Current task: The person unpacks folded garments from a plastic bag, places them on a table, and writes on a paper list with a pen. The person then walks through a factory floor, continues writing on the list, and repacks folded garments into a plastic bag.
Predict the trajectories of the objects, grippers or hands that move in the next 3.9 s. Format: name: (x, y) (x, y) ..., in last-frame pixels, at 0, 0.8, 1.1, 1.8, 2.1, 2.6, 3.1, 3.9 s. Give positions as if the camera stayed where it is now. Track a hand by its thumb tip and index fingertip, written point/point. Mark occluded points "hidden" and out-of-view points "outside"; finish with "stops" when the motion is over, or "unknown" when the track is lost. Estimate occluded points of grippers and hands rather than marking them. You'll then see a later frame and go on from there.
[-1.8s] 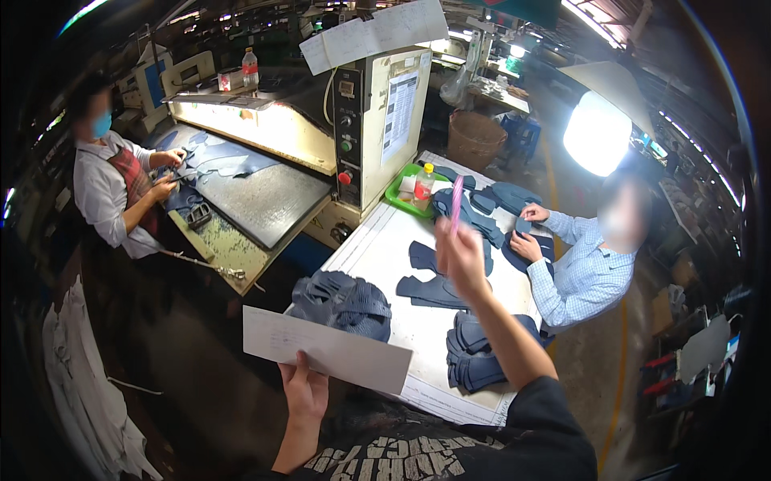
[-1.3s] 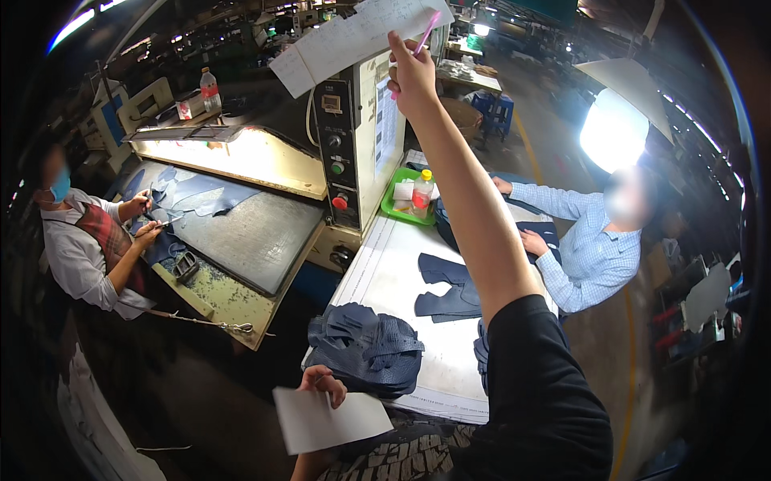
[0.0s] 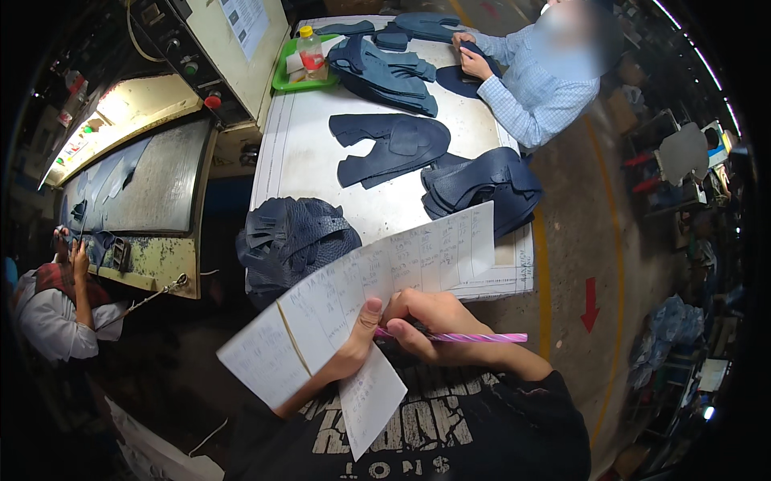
small white note card: (370, 403) (358, 415) (356, 410) (361, 418) (356, 422) (356, 427) (354, 428) (339, 421)
long handwritten list with rubber band: (361, 295) (346, 299) (338, 293) (347, 294) (343, 297) (338, 306) (337, 308) (323, 286)
pink striped pen: (455, 337) (536, 270) (552, 297) (437, 337) (430, 346) (428, 355) (426, 358) (437, 367)
left hand: (376, 294)/(377, 288) (354, 307)/(365, 302) (347, 302)/(361, 295) (348, 311)/(383, 298) (347, 316)/(391, 301) (343, 318)/(390, 306) (346, 319)/(391, 310) (312, 308)/(352, 332)
right hand: (389, 330)/(394, 324) (577, 242)/(512, 223) (569, 291)/(538, 242) (399, 307)/(380, 299) (374, 298)/(376, 308) (368, 301)/(371, 311) (370, 307)/(376, 319) (385, 338)/(388, 354)

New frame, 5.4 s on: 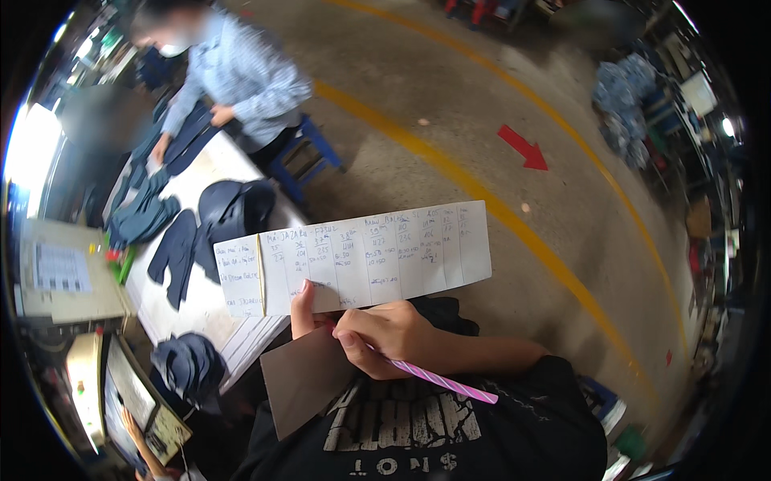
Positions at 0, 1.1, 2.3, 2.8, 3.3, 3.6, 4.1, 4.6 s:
small white note card: (304, 376) (393, 16) outside outside outside outside outside outside
long handwritten list with rubber band: (355, 262) outside outside outside outside outside outside outside
pink striped pen: (428, 375) (446, 6) outside outside outside outside outside outside
left hand: (301, 279)/(330, 259) outside/(407, 2) outside outside outside outside outside outside
right hand: (339, 336)/(348, 338) outside outside outside outside outside outside outside

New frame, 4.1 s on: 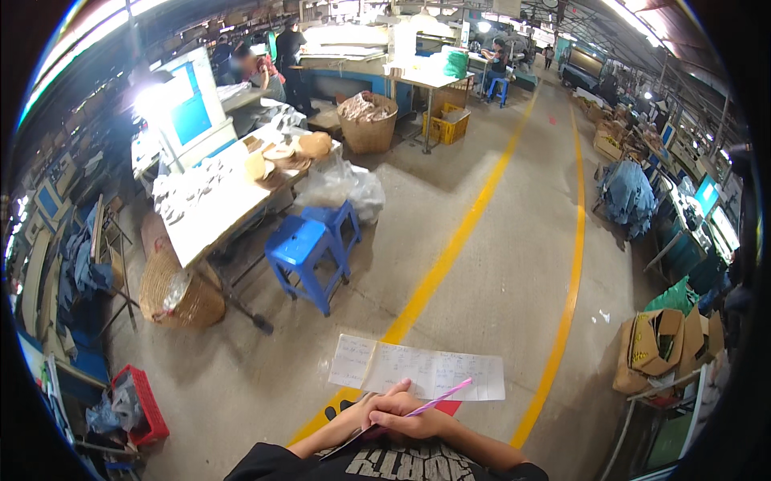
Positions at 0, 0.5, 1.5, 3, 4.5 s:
small white note card: (349, 443) (425, 265) (429, 148) (476, 95) (466, 82)
long handwritten list with rubber band: (416, 370) (470, 225) (425, 133) (477, 94) (460, 80)
pink striped pen: (428, 404) (485, 211) (518, 194) (524, 117) (477, 74)
left hand: (396, 405)/(403, 387) (463, 236)/(465, 238) (428, 135)/(429, 144) (476, 93)/(480, 95) (460, 80)/(461, 82)
right hand: (375, 417)/(366, 423) (456, 209)/(450, 218) (511, 194)/(510, 196) (519, 118)/(519, 118) (475, 75)/(475, 77)

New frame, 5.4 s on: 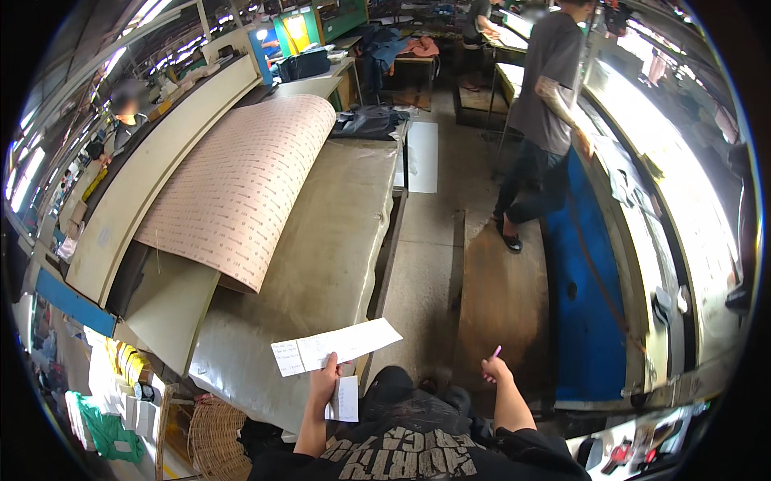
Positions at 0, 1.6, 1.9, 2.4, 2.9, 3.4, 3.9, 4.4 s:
small white note card: (343, 399) (420, 100) (405, 105) (427, 132) (421, 134) (421, 133) hidden hidden
long handwritten list with rubber band: (336, 345) (419, 91) (393, 99) (436, 134) (433, 122) (436, 124) (381, 119) (355, 111)
pink striped pen: (493, 358) (465, 138) (445, 124) (426, 114) (411, 156) (411, 132) (399, 96) (384, 28)
clear plastic bag of blue fabric pieces: hidden (388, 152) (388, 152) (388, 152) (388, 152) (391, 151) (395, 112) (365, 50)
left hand: (334, 353)/(345, 358) (418, 92)/(426, 95) (394, 97)/(401, 103) (427, 131)/(427, 140) (425, 129)/(425, 134) (423, 129)/(427, 134) (385, 116)/(387, 122) (357, 112)/(358, 112)
right hand: (482, 363)/(481, 373) (466, 142)/(470, 147) (446, 122)/(450, 126) (430, 112)/(431, 114) (415, 156)/(410, 161) (410, 137)/(409, 138) (395, 100)/(392, 101) (384, 28)/(390, 32)

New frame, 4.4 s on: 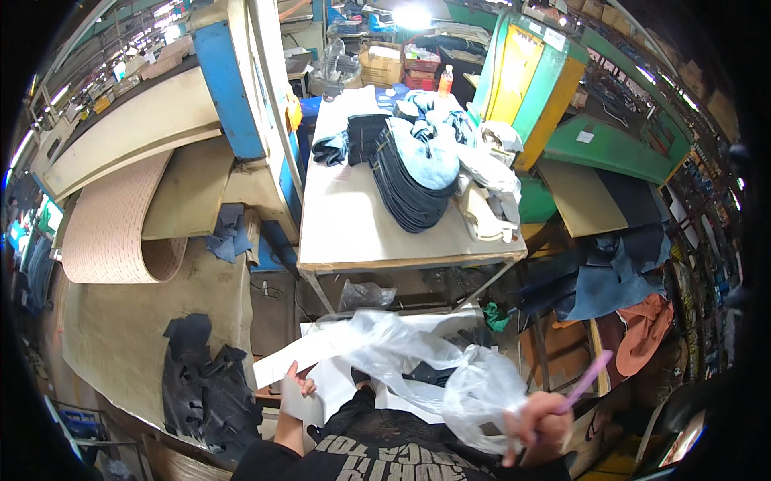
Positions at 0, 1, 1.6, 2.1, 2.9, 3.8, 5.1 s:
small white note card: hidden (276, 299) (293, 331) (372, 322) (449, 258) (451, 249) (453, 246)
long handwritten list with rubber band: (304, 352) (238, 254) (256, 260) (279, 255) (407, 181) (394, 196) (394, 209)
pink striped pen: (566, 403) outside (513, 182) (491, 147) (480, 211) (457, 160) (456, 175)
clear plastic bag of blue fabric pieces: (416, 367) (307, 122) (372, 222) (353, 192) stops
left hand: (291, 361)/(308, 359) (253, 242)/(295, 241) (256, 278)/(277, 264) (290, 270)/(300, 256) (411, 192)/(425, 204) (401, 204)/(414, 221) (415, 204)/(408, 208)
right hand: (554, 415)/(538, 437) outside (504, 203)/(490, 208) (485, 128)/(462, 166) (443, 215)/(450, 211) (426, 146)/(428, 170) (421, 160)/(430, 172)

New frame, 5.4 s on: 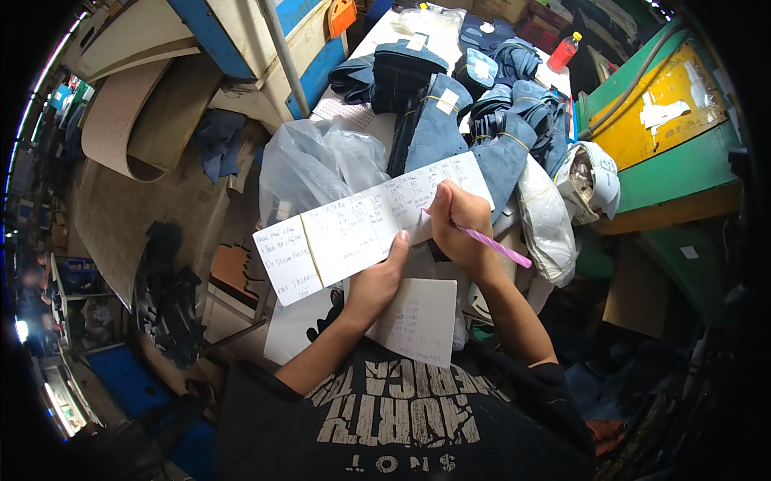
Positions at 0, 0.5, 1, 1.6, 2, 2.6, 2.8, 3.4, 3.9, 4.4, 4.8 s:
small white note card: (417, 320) (390, 334) (370, 367) (372, 384) (306, 358) (308, 362) (315, 354) (297, 269) (228, 289) (181, 241) (166, 227)
long handwritten list with rubber band: (373, 226) (370, 224) (366, 235) (330, 262) (292, 246) (301, 245) (288, 247) (180, 267) (203, 292) (181, 251) (165, 245)
pink striped pen: (478, 237) (505, 271) (464, 314) (436, 344) (504, 262) hidden hidden hidden hidden hidden hidden
left hand: (403, 235)/(399, 226) (390, 230)/(396, 246) (379, 245)/(393, 264) (348, 264)/(380, 263) (274, 257)/(311, 247) (283, 261)/(311, 250) (284, 258)/(310, 260) (187, 303)/(212, 277) (236, 291)/(247, 274) (184, 256)/(173, 261) (207, 236)/(208, 220)
right hand: (437, 181)/(443, 204) (474, 220)/(454, 253) (412, 274)/(409, 287) (394, 312)/(373, 277) (473, 277)/(471, 274) (439, 269)/(464, 241) (452, 275)/(453, 267) (383, 252)/(370, 254) (271, 322)/(267, 315) (215, 289)/(209, 283) (303, 246)/(302, 236)

